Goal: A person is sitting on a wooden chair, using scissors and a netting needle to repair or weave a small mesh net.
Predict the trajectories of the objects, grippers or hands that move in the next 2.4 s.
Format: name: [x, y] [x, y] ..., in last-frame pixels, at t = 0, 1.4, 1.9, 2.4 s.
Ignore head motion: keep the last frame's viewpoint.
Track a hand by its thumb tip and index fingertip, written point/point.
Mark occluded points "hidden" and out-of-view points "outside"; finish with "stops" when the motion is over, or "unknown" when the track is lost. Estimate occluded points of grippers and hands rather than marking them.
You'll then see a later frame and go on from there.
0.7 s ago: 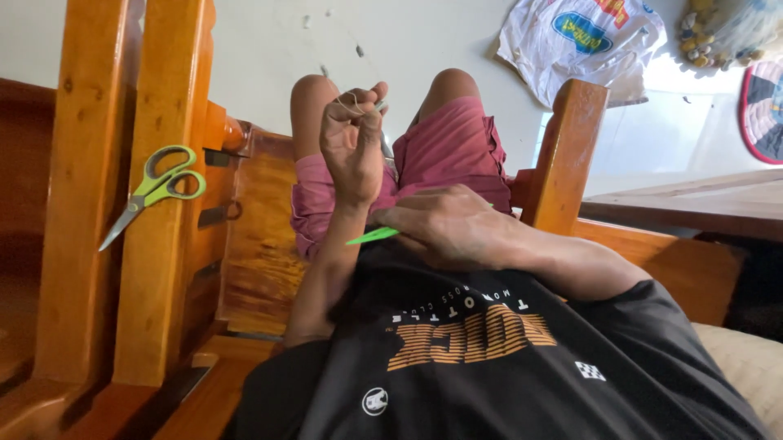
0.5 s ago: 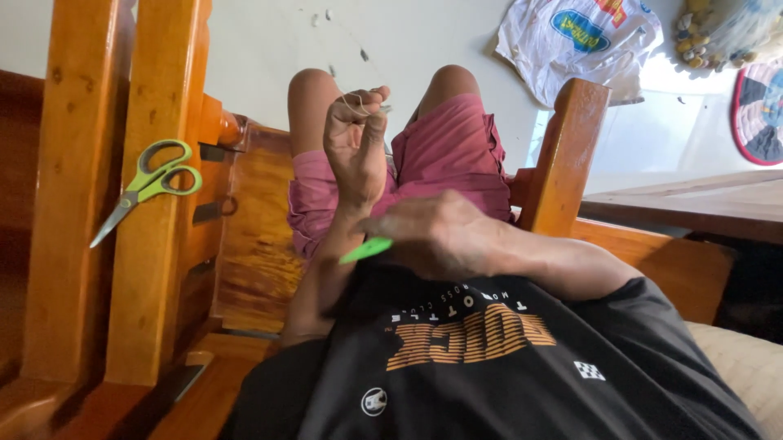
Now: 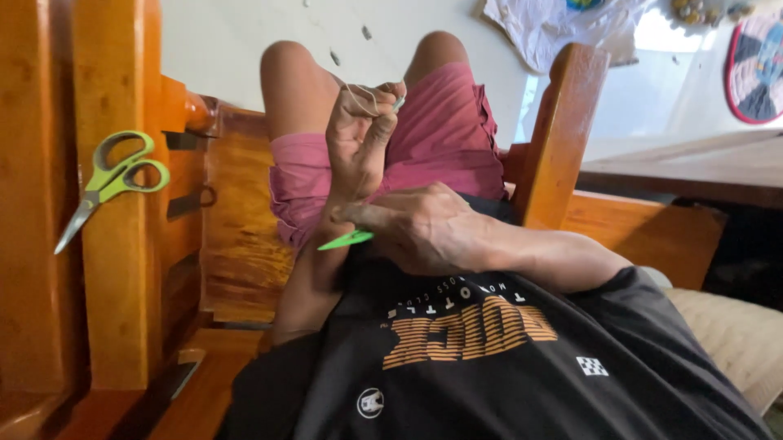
green netting needle: [357, 237] [390, 86] [325, 317] [526, 136]
small mesh net with gauge: [377, 101] [352, 115] [346, 80] [342, 90]
left hand: [396, 113]/[390, 112] [379, 125]/[356, 112] [366, 91]/[348, 83] [317, 95]/[334, 93]
right hand: [374, 236]/[352, 222] [368, 113]/[357, 63] [321, 358]/[295, 352] [489, 127]/[469, 137]

